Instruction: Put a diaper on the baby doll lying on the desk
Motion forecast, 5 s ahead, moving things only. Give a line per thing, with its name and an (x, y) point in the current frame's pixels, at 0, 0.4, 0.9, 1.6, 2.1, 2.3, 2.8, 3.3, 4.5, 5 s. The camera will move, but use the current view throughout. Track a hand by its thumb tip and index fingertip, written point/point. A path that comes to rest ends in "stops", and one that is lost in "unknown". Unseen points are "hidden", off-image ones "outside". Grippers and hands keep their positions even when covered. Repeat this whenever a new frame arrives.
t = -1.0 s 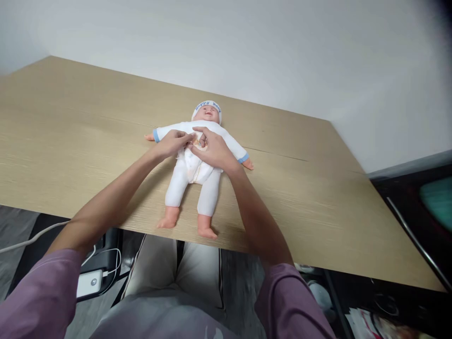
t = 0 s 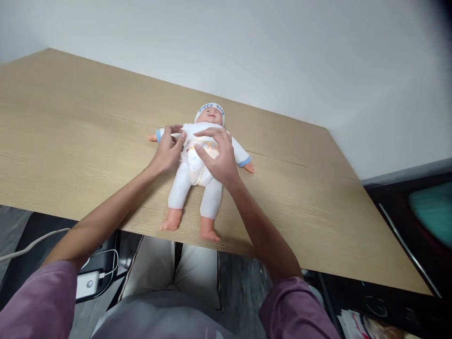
baby doll in white outfit: (202, 151) (202, 151) (202, 151) (202, 151) (202, 151) (202, 151) (202, 151) (202, 151) (230, 171) outside
white diaper with orange print: (200, 161) (203, 164) (204, 155) (205, 153) (203, 155) (204, 155) (203, 156) (204, 155) (230, 189) outside
left hand: (190, 132)/(184, 132) (192, 192)/(188, 191) (197, 174)/(185, 174) (197, 171)/(188, 167) (195, 170)/(183, 155) (197, 171)/(189, 159) (200, 168)/(196, 160) (197, 156)/(193, 160) (192, 166)/(176, 151) outside/(144, 329)
right hand: (200, 147)/(197, 139) (203, 204)/(200, 204) (202, 178)/(204, 178) (206, 174)/(213, 170) (210, 171)/(213, 171) (207, 173)/(209, 171) (206, 172)/(211, 175) (208, 168)/(212, 173) (244, 152)/(242, 143) (224, 291)/(205, 270)

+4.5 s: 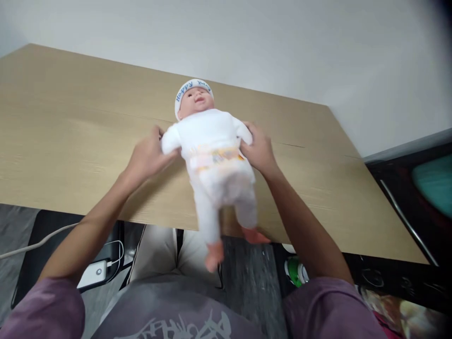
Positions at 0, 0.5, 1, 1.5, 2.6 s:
baby doll in white outfit: (215, 155) (195, 313) (192, 296) (197, 293) (191, 277)
white diaper with orange print: (222, 175) outside (206, 310) (211, 302) outside
left hand: (182, 155)/(166, 141) (149, 327)/(149, 308) (175, 309)/(171, 278) (205, 308)/(204, 299) (221, 303)/(221, 279)
right hand: (235, 137)/(233, 128) (220, 270)/(201, 252) (211, 276)/(207, 268) (220, 252)/(218, 252) (227, 323)/(223, 323)

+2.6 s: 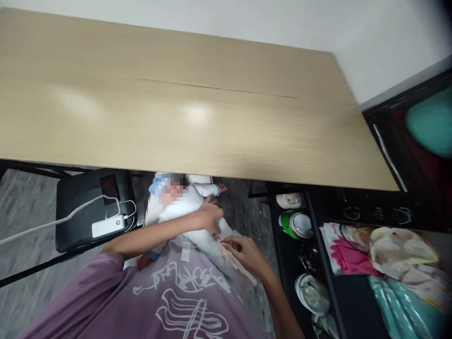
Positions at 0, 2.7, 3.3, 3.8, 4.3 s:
baby doll in white outfit: (194, 217) (179, 219) (174, 225) (176, 236) (205, 187)
white diaper with orange print: (230, 258) (210, 204) (203, 192) stops
left hand: (218, 233)/(219, 218) (205, 244)/(207, 227) (176, 235)/(181, 227) (149, 238)/(144, 214) (171, 173)/(166, 154)
right hand: (223, 243)/(220, 246) (227, 181)/(224, 179) (180, 195)/(177, 187) (185, 202)/(179, 185) (237, 165)/(246, 156)

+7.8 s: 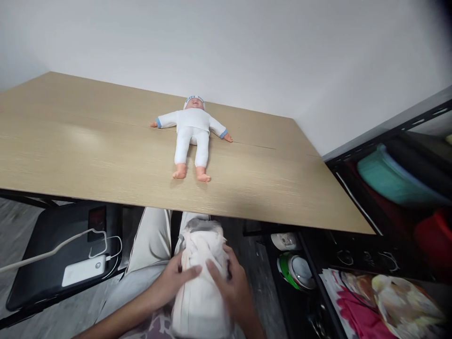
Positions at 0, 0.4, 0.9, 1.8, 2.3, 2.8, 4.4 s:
baby doll in white outfit: (193, 129) (193, 129) (193, 129) (193, 129) (193, 129) (194, 128) (189, 118)
white diaper with orange print: (201, 278) (190, 241) (185, 234) (188, 219) (187, 214) (188, 208) (192, 158)
right hand: (208, 261)/(214, 249) (195, 243)/(201, 233) (198, 234)/(205, 222) (180, 202)/(181, 187) (181, 201)/(181, 184) (182, 202)/(174, 188) (195, 137)/(197, 139)

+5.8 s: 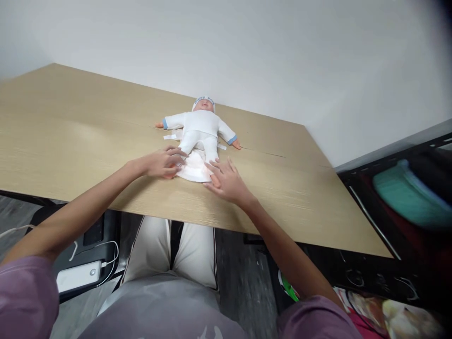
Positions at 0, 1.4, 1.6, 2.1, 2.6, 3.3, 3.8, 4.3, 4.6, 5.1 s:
white diaper with orange print: (196, 165) (198, 149) (198, 150) (197, 152) (197, 150) (197, 148) (197, 149) (192, 149) (194, 151) (195, 153)
right hand: (209, 181)/(206, 164) (221, 139)/(221, 141) (227, 153)/(228, 152) (221, 159)/(228, 162) (216, 138)/(220, 149) (214, 152)/(209, 139) (217, 150)/(209, 140) (191, 131)/(191, 125) (186, 130)/(186, 129) (185, 136)/(185, 123)

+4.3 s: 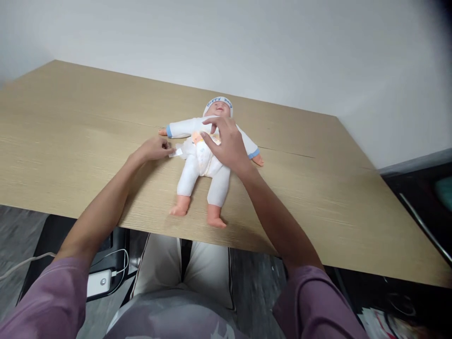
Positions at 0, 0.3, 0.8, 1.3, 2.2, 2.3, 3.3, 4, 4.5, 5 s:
left hand: (177, 152)/(166, 154) (180, 139)/(170, 145) (208, 124)/(201, 139) (201, 133)/(195, 131) (206, 170)/(195, 169) (206, 169)/(194, 171) (203, 168)/(190, 154) (206, 162)/(199, 163) (205, 152)/(196, 163) (201, 163)/(199, 160)
right hand: (203, 133)/(202, 126) (197, 130)/(196, 128) (195, 138)/(195, 121) (205, 134)/(199, 123) (212, 174)/(214, 176) (211, 173)/(213, 177) (216, 169)/(226, 168) (215, 166)/(219, 172) (219, 164)/(222, 173) (222, 172)/(223, 169)

